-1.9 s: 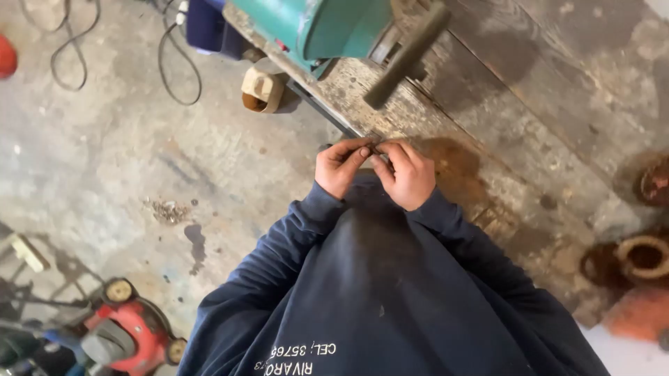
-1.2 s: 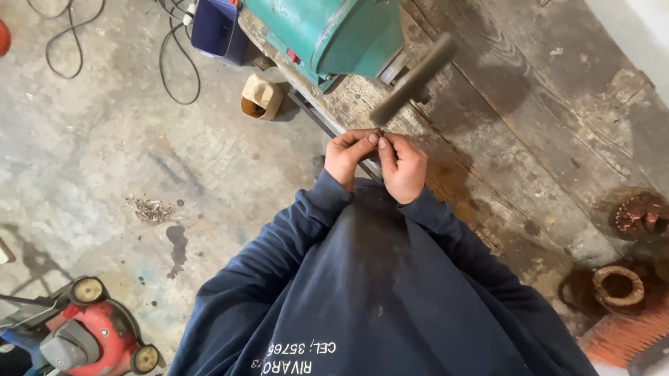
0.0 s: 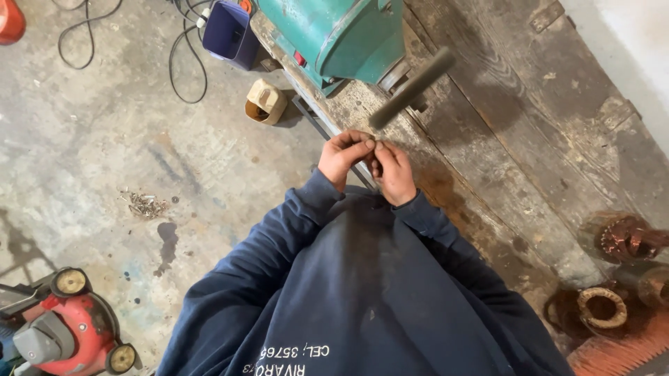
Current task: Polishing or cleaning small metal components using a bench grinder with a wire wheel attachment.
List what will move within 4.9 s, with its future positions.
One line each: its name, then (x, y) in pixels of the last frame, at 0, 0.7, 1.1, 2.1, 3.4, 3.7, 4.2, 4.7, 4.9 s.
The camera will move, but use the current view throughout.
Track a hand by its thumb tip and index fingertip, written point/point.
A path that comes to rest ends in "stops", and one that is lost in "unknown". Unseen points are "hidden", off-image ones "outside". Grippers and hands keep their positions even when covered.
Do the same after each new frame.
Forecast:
small metal bolt: (375, 139) (375, 137) (375, 136) (374, 136) (371, 136) (367, 135) (366, 133) (365, 137) (363, 150)
left hand: (367, 144)/(369, 143) (368, 141)/(373, 140) (368, 140)/(370, 139) (370, 138)/(371, 142) (364, 138)/(369, 143) (361, 138)/(366, 143) (360, 137)/(362, 135) (360, 143)/(362, 140) (355, 153)/(356, 145)
right hand: (380, 143)/(376, 153) (377, 145)/(378, 139) (378, 144)/(372, 146) (381, 140)/(381, 154) (373, 144)/(365, 151) (375, 141)/(372, 157) (366, 143)/(355, 147) (364, 144)/(354, 140) (367, 154)/(367, 152)

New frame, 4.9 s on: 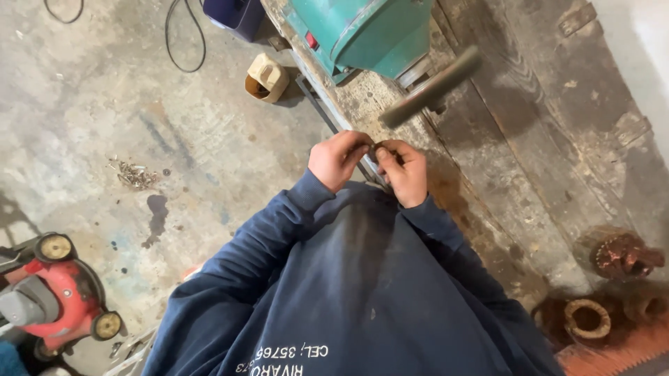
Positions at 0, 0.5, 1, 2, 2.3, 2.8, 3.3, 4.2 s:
small metal bolt: (374, 146) (381, 143) (389, 137) stops
left hand: (366, 149)/(367, 141) (371, 144)/(378, 138) (379, 136)/(383, 132) (384, 131)/(385, 131) (383, 132)/(385, 133) (383, 132)/(384, 133) (378, 142)/(376, 142) (378, 136)/(382, 131)
right hand: (378, 151)/(377, 148) (391, 150)/(386, 148) (393, 146)/(387, 144) (397, 140)/(388, 143) (398, 140)/(389, 143) (398, 140)/(389, 142) (401, 141)/(388, 154) (404, 139)/(390, 149)

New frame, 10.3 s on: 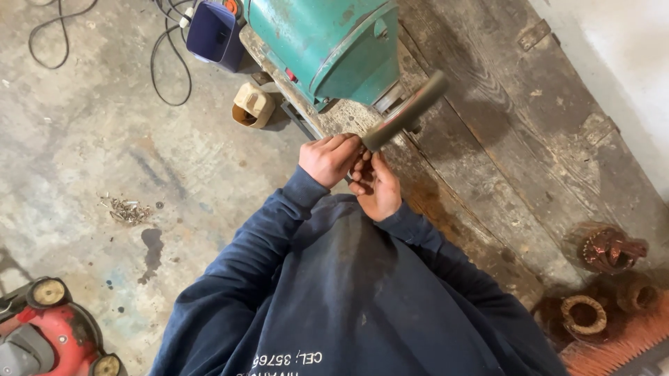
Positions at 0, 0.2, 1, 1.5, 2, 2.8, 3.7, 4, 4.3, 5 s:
small metal bolt: (367, 150) (367, 152) (368, 151) (368, 149) (370, 153) (369, 150) (369, 154) (370, 151) (372, 151) (311, 192)
left hand: (355, 151)/(358, 140) (359, 153)/(359, 143) (360, 152)/(360, 145) (361, 149)/(361, 143) (360, 155)/(360, 151) (359, 152)/(361, 145) (363, 160)/(364, 152) (363, 156)/(367, 153) (367, 154)/(368, 151) (304, 198)/(306, 191)
right hand: (381, 152)/(371, 159) (381, 154)/(371, 162) (380, 152)/(369, 157) (380, 152)/(370, 158) (381, 159)/(368, 158) (382, 153)/(373, 160) (377, 160)/(365, 168) (374, 157)/(361, 159) (375, 156)/(363, 161) (320, 192)/(316, 198)

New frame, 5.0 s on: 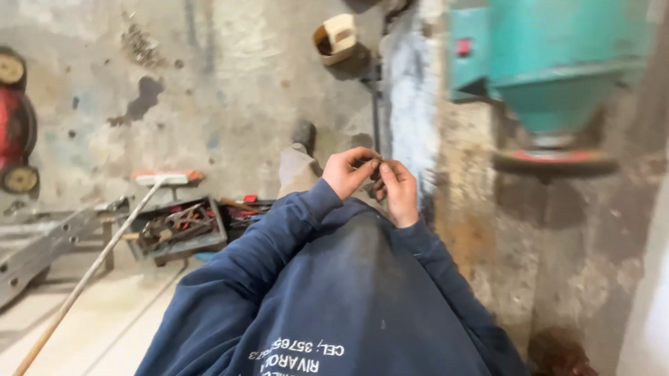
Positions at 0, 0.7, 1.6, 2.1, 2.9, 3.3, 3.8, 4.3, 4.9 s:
small metal bolt: (380, 161) (316, 48) hidden hidden hidden hidden hidden hidden hidden
long thin metal bolt: hidden hidden hidden hidden hidden hidden hidden (242, 11) (228, 21)
left hand: (374, 164)/(377, 158) (210, 69)/(216, 72) (249, 101)/(242, 94) (226, 72)/(229, 68) (213, 81)/(218, 78) (217, 82)/(221, 78) (221, 80)/(225, 77) (221, 66)/(225, 63) (217, 43)/(223, 37)
right hand: (387, 166)/(377, 168) (313, 47)/(315, 54) (329, 36)/(333, 39) (257, 30)/(259, 29) (262, 18)/(261, 10) (246, 12)/(245, 6) (247, 16)/(250, 13) (239, 13)/(243, 11) (228, 24)/(229, 25)

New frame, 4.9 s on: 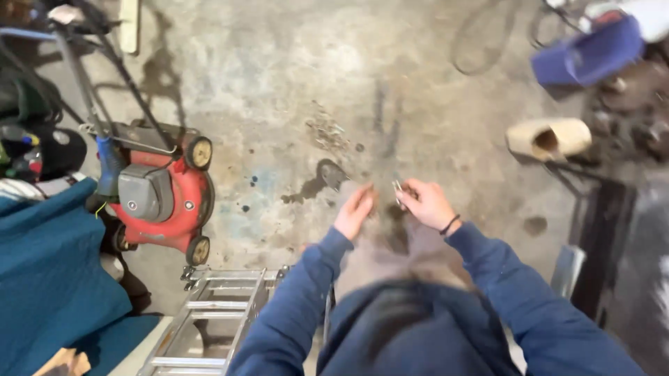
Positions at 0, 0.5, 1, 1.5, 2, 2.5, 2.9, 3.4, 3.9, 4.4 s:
long thin metal bolt: (398, 191) (526, 352) outside outside outside outside outside outside outside outside
left hand: (371, 204)/(372, 188) (518, 343)/(527, 317) outside outside outside outside outside outside outside outside
right hand: (399, 198)/(398, 196) (533, 372)/(535, 362) outside outside outside outside outside outside outside outside

